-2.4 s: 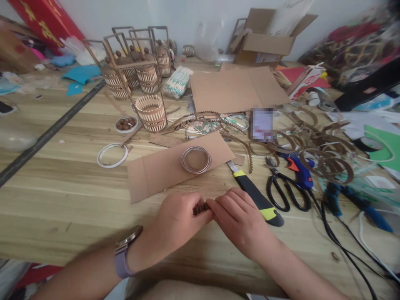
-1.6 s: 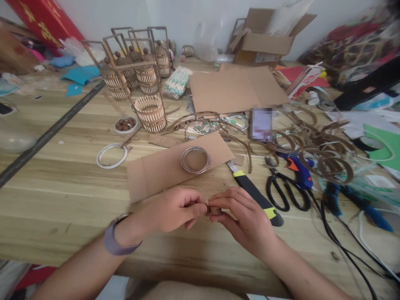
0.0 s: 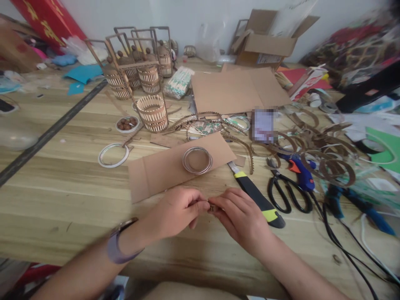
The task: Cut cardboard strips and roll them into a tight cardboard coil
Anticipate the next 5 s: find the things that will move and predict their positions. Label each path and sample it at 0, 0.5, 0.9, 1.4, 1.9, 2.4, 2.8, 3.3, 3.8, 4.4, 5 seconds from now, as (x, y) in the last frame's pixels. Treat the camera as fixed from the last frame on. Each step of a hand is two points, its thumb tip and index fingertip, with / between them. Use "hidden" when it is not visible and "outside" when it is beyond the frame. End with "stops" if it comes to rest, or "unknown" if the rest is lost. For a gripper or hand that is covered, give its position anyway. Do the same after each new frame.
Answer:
rolled cardboard strip coil: (212, 208) (201, 209) (213, 208) (201, 208) (202, 209) (214, 210) (201, 208) (221, 205) (216, 206) (202, 208) (201, 206)
left hand: (208, 203)/(201, 218) (209, 210)/(200, 217) (213, 209)/(208, 221) (212, 210)/(201, 218) (219, 215)/(212, 222) (209, 206)/(203, 218) (211, 210)/(202, 216) (210, 203)/(205, 219) (207, 201)/(199, 218) (208, 210)/(198, 217) (211, 212)/(207, 220)

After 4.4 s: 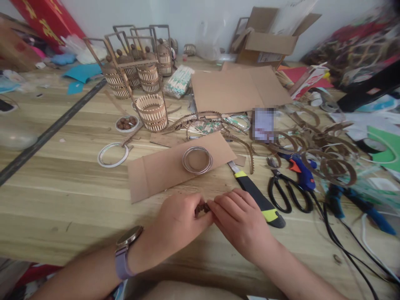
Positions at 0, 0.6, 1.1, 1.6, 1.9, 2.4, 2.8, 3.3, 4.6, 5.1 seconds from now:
rolled cardboard strip coil: (202, 208) (201, 206) (200, 208) (203, 210) (201, 207) (208, 213) (213, 217) (217, 216) (218, 208) (210, 202)
left hand: (208, 210)/(198, 217) (211, 212)/(207, 220) (212, 211)/(205, 217) (213, 214)/(207, 220) (211, 213)/(207, 221) (211, 222)/(218, 195) (206, 207)/(212, 211) (218, 209)/(217, 212) (221, 202)/(218, 212) (219, 209)/(218, 202)
right hand: (214, 208)/(208, 209) (215, 209)/(206, 204) (214, 208)/(204, 205) (212, 211)/(207, 205) (214, 211)/(206, 207) (212, 211)/(208, 212) (209, 219)/(212, 218) (209, 217)/(214, 219) (214, 209)/(209, 200) (219, 202)/(215, 206)

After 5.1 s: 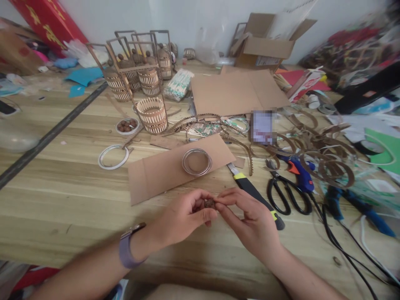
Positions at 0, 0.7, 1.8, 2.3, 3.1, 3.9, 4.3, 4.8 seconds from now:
rolled cardboard strip coil: (209, 203) (193, 183) (196, 204) (212, 221) (212, 229) (208, 228) (205, 209) (190, 198)
thin used-up tape ring: (197, 161) (195, 160) (208, 203) (207, 185) (212, 193) (204, 208) (203, 213) (203, 213)
thin used-up tape ring: hidden hidden (197, 162) (197, 162) (197, 162) (197, 161) (206, 156) (207, 173)
left hand: (218, 211)/(217, 204) (198, 188)/(200, 183) (199, 209)/(206, 206) (214, 226)/(215, 216) (213, 226)/(215, 221) (209, 238)/(206, 227) (212, 218)/(209, 210) (193, 208)/(210, 199)
right hand: (218, 203)/(215, 207) (198, 173)/(196, 171) (223, 190)/(218, 195) (224, 188)/(218, 166) (232, 182)/(232, 183) (209, 172)/(202, 173) (215, 170)/(211, 171) (219, 186)/(211, 186)

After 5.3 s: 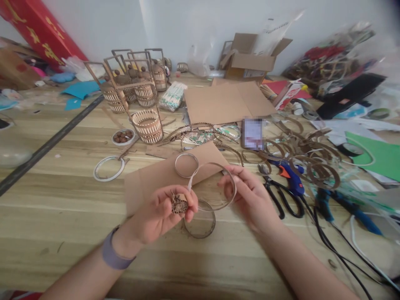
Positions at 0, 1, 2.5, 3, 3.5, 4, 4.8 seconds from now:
rolled cardboard strip coil: (180, 204) (166, 182) (197, 206) (200, 211) (202, 211) (204, 221) (204, 231)
thin used-up tape ring: (212, 187) (201, 220) stops
thin tape ring with white remnant: (186, 165) (187, 165) (183, 180) (188, 180) (188, 181) (193, 184) (198, 195)
left hand: (171, 202)/(191, 206) (179, 173)/(181, 172) (201, 210)/(199, 201) (203, 212)/(204, 201) (201, 210)/(203, 203) (211, 227)/(211, 210) (211, 247)/(210, 228)
right hand: (231, 175)/(223, 170) (195, 177)/(190, 179) (229, 193)/(224, 192) (225, 196)/(217, 191) (222, 198)/(217, 199) (225, 197)/(226, 200) (238, 187)/(229, 170)

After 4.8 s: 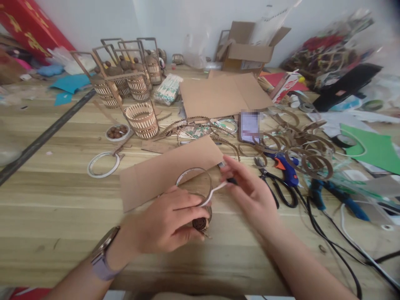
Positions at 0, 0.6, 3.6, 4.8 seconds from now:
rolled cardboard strip coil: (199, 223) (173, 237) (157, 195) (113, 174)
thin tape ring with white remnant: (193, 187) (192, 212) hidden hidden
long rectangular cardboard sheet: (169, 171) (169, 171) (169, 171) (175, 178)
left hand: (206, 238)/(206, 220) (178, 257)/(178, 237) (163, 203)/(165, 196) (120, 171)/(124, 173)
right hand: (234, 179)/(225, 163) (201, 231)/(196, 228) unknown

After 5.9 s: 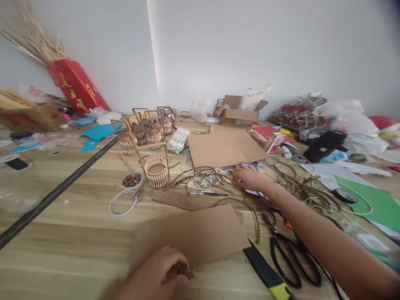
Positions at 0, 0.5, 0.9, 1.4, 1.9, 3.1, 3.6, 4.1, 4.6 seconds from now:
rolled cardboard strip coil: (182, 269) (178, 266) (185, 258) (217, 286) outside (211, 292) outside (205, 294) (205, 264)
white double-sided tape roll: hidden (246, 173) (234, 211) (204, 245) (203, 264) (196, 252) (200, 260) (195, 254) (190, 225)
left hand: (184, 281)/(186, 276) (183, 276)/(186, 272) (194, 265)/(197, 258) outside/(223, 279) outside outside/(215, 282) outside/(219, 293) (206, 295)/(212, 279) (206, 270)/(210, 256)
right hand: (235, 182)/(234, 179) (248, 165)/(244, 168) (247, 202)/(242, 204) (222, 258)/(220, 246) (219, 266)/(211, 244) (224, 255)/(214, 256) (228, 270)/(225, 277) (252, 241)/(254, 248) (234, 266)/(231, 254)

